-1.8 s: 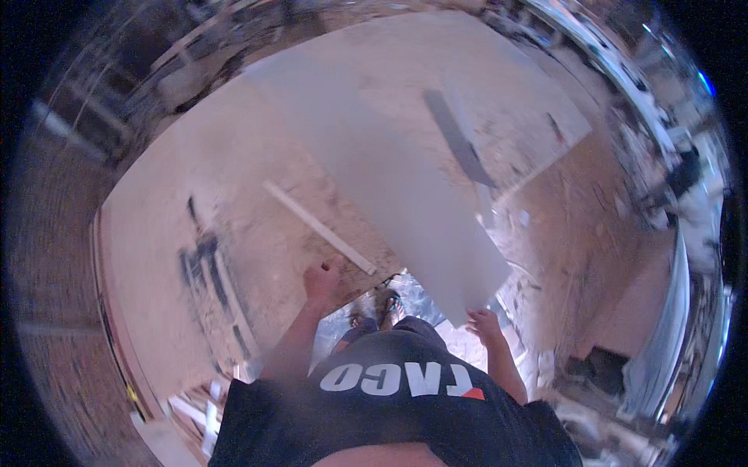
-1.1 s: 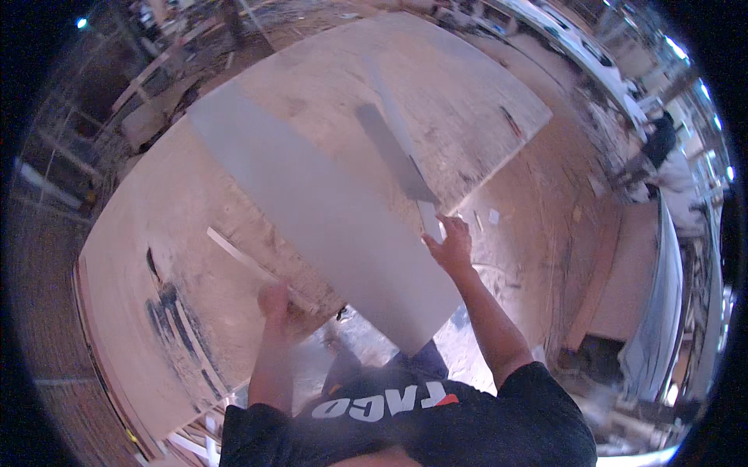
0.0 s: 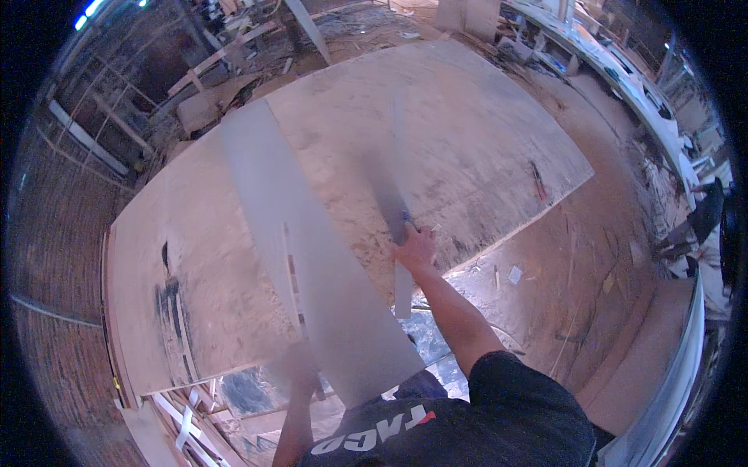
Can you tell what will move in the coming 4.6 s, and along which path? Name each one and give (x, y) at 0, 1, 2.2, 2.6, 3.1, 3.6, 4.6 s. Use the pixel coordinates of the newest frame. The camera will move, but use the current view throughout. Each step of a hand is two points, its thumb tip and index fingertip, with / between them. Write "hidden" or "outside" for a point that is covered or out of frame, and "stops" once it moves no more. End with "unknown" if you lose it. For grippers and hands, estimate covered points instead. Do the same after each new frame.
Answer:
long grey laminate sheet: (298, 233) (298, 233) (251, 282) (213, 324) (220, 339) (232, 343) (230, 423)
narrow white strip: (299, 309) (455, 214) (460, 207) stops
short dark grey strip: (388, 201) (440, 177) (437, 183) stops
left hand: (309, 352)/(308, 354) (337, 340)/(319, 341) (246, 397)/(258, 386) (257, 459)/(269, 434) outside/(271, 466) outside outside
right hand: (392, 248)/(409, 225) (444, 239)/(449, 229) (327, 362)/(325, 361) (266, 411)/(267, 405) (288, 368)/(284, 361) (233, 307)/(233, 310) (255, 457)/(252, 450)

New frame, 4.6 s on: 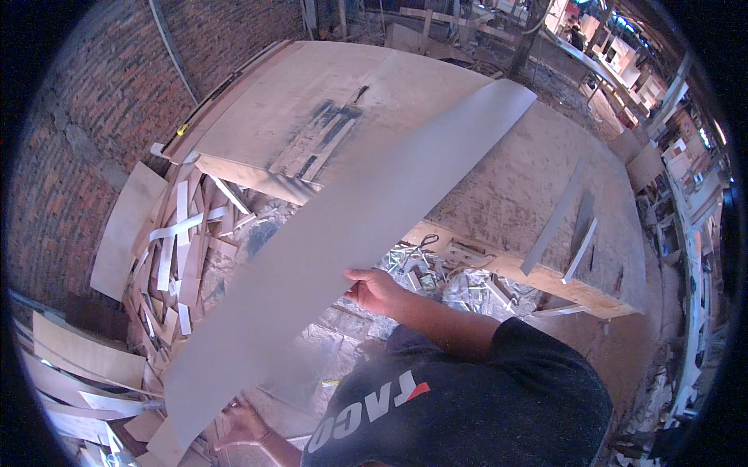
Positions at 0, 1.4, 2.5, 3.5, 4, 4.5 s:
long grey laminate sheet: (339, 228) (339, 197) (270, 137) (390, 136) (448, 139) (465, 158)
left hand: (216, 440)/(211, 397) (119, 405)/(119, 404) (200, 170)/(200, 166) (249, 175)/(243, 187) (379, 195)/(385, 168) (393, 212)/(386, 185)
right hand: (348, 269)/(340, 264) (456, 181)/(455, 186) (592, 95)/(594, 96) (529, 159)/(548, 170) (528, 157)/(537, 165) (568, 189)/(569, 188)

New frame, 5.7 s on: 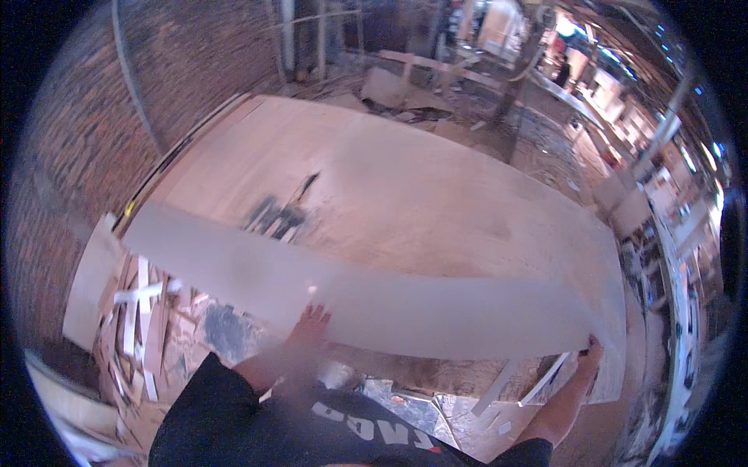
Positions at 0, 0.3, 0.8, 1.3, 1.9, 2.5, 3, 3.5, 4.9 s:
long grey laminate sheet: (386, 313) (362, 305) (366, 306) (299, 282) (368, 298) (364, 305) (374, 301) (370, 296) (373, 293)
black power cord with plug: hidden hidden hidden hidden hidden hidden (361, 412) (374, 446) (359, 403)
left hand: (332, 345)/(329, 315) (336, 346)/(331, 314) (295, 298)/(309, 292) (197, 259)/(228, 276) (278, 309)/(280, 308) (271, 315)/(276, 315) (269, 324)/(274, 318) (276, 317)/(281, 320) (276, 309)/(272, 312)
right hand: (592, 336)/(594, 333) (617, 305)/(632, 301) (572, 290)/(580, 275) (445, 354)/(425, 314) (393, 417)/(397, 417) (341, 377)/(348, 374) (346, 438)/(349, 444) outside (396, 400)/(394, 398)

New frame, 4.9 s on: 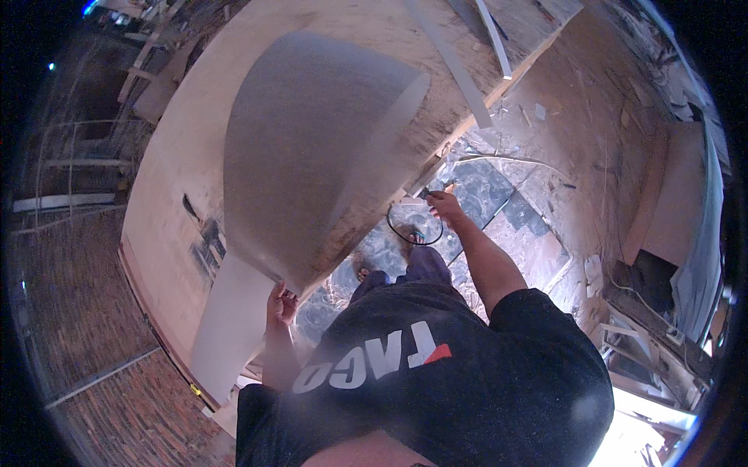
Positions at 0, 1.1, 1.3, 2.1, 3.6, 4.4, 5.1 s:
long grey laminate sheet: (298, 175) (280, 230) (275, 253) (258, 280) (247, 284) (237, 297) (228, 288)
black power cord with plug: (411, 237) (444, 207) (444, 207) (444, 207) (444, 207) (444, 207) hidden
left hand: (281, 281)/(283, 286) (294, 277)/(293, 287) (300, 278)/(305, 278) (252, 349)/(260, 348) (238, 343)/(248, 343) (232, 365)/(222, 354) (220, 350)/(215, 342)
right hand: (426, 198)/(425, 198) (364, 257)/(359, 226) (323, 245)/(330, 218) (316, 220)/(330, 209) (374, 178)/(379, 180) (336, 194)/(347, 182) (333, 192)/(341, 182)

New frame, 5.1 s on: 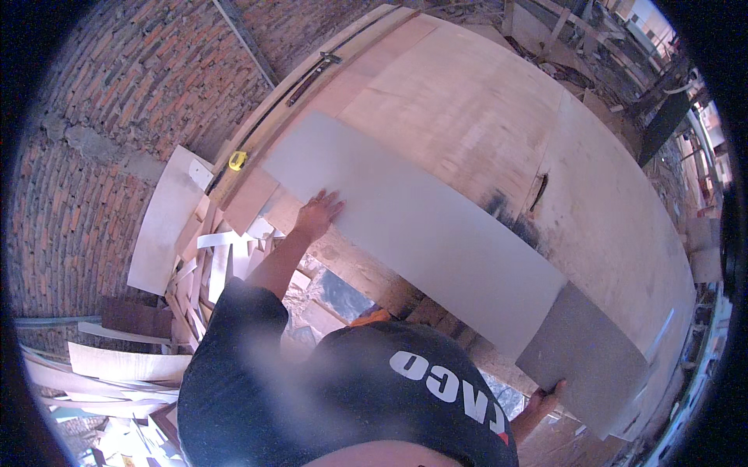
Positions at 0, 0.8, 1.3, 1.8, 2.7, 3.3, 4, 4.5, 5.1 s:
long grey laminate sheet: (462, 259) (465, 246) (465, 233) (462, 233) (464, 220) (478, 228) (481, 213) (491, 212) (493, 198)
left hand: (335, 214)/(344, 203) (340, 202)/(349, 193) (339, 191)/(349, 179) (338, 190)/(349, 178) (347, 184)/(355, 170) (344, 179)/(356, 165) (354, 167)/(365, 157) (363, 158)/(372, 149) (368, 150)/(375, 140)
right hand: (565, 383)/(563, 375) (571, 375)/(570, 370) (579, 362)/(576, 356) (577, 363)/(575, 355) (580, 354)/(579, 350) (579, 351)/(576, 345) (584, 338)/(583, 334) (589, 332)/(588, 330) (594, 321)/(593, 318)

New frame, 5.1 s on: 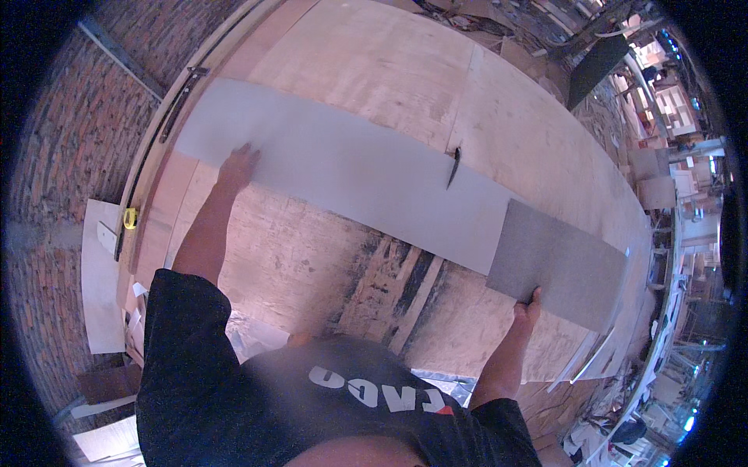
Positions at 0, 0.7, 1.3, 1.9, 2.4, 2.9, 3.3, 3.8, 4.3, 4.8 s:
long grey laminate sheet: (397, 187) (397, 180) (399, 172) (395, 168) (416, 165) (418, 158) (423, 150) (441, 141) (539, 285) (542, 309)
grey laminate piece: hidden hidden hidden hidden hidden hidden hidden hidden (321, 105) outside
left hand: (250, 166)/(257, 151) (249, 160)/(261, 143) (255, 150)/(265, 137) (262, 146)/(269, 137) (260, 142)/(269, 125) (262, 141)/(273, 115) (267, 136)/(278, 107) (275, 108)/(285, 95) (198, 50)/(195, 44) (91, 111)/(82, 98)
right hand: (539, 288)/(539, 284) (540, 281)/(538, 277) (542, 273)/(539, 270) (539, 272)/(535, 267) (545, 268)/(542, 264) (546, 258)/(543, 254) (546, 253)/(545, 248) (550, 240)/(548, 237) (556, 314)/(556, 312) (538, 346)/(538, 340)

